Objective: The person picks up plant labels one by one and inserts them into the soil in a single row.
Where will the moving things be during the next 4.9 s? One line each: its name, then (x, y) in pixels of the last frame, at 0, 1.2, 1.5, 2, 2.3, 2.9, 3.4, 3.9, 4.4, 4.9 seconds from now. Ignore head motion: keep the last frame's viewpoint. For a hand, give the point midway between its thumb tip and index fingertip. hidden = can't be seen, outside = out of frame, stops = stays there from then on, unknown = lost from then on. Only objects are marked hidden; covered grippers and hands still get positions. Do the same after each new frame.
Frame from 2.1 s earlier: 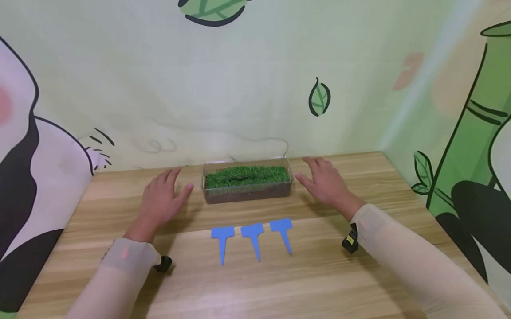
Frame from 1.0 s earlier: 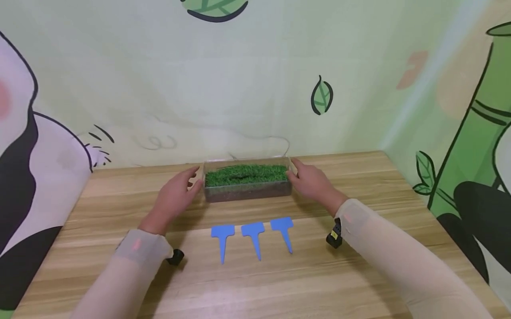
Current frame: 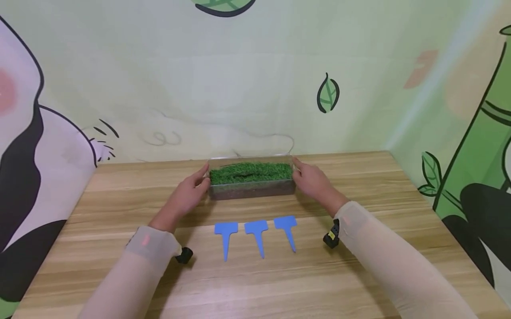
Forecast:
right hand: (288, 163) (290, 167) (291, 168) (291, 168) (290, 168) (290, 168) (290, 168) (290, 167) (287, 183) (278, 214)

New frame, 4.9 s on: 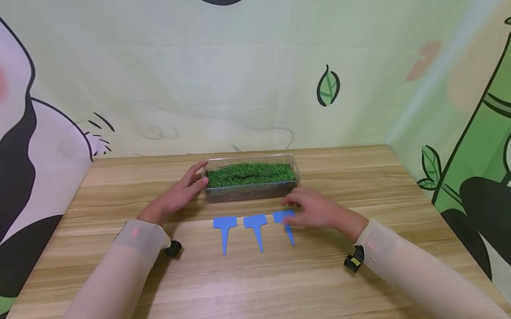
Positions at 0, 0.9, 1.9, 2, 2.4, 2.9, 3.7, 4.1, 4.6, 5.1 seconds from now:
blue T-shaped plant label: (285, 222) (287, 220) (292, 195) (291, 190) (284, 168) (281, 156) (275, 164) stops
right hand: (277, 210) (280, 219) (284, 189) (285, 183) (281, 163) (280, 151) (271, 158) stops

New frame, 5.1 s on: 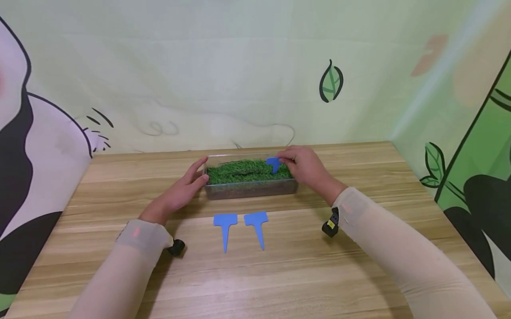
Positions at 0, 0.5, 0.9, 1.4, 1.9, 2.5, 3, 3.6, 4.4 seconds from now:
right hand: (273, 158) (273, 157) (273, 155) (278, 165) (267, 191) (255, 214) (253, 218) (255, 221) (254, 208)

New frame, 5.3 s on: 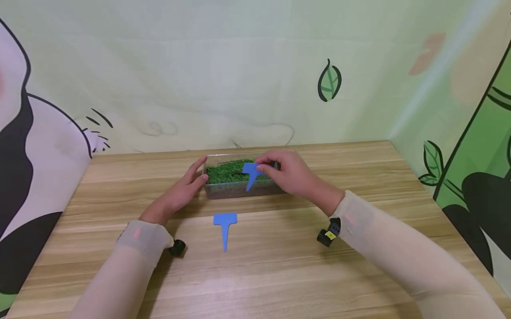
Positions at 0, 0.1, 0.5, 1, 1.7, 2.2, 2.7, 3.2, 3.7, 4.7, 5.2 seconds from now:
blue T-shaped plant label: (253, 173) (251, 168) (250, 159) (251, 159) (248, 164) stops
right hand: (253, 167) (252, 163) (251, 153) (250, 152) (247, 158) (246, 161) (246, 162) (247, 163) (244, 193) (229, 218) (229, 215)

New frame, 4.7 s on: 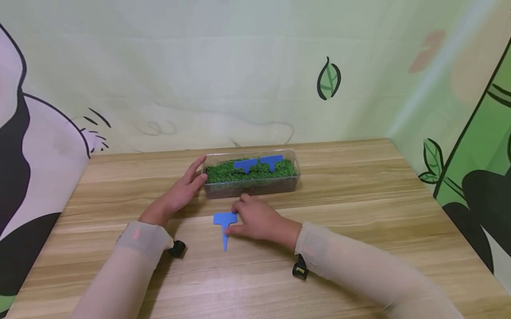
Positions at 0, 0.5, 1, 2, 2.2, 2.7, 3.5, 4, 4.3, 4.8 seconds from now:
blue T-shaped plant label: (225, 223) (226, 222) (229, 224) (230, 214) (225, 200) (223, 169) (226, 163) (223, 167) (222, 167) (219, 164)
right hand: (229, 218) (228, 215) (232, 215) (226, 203) (225, 190) (228, 163) (226, 158) (224, 162) (221, 162) (218, 159)

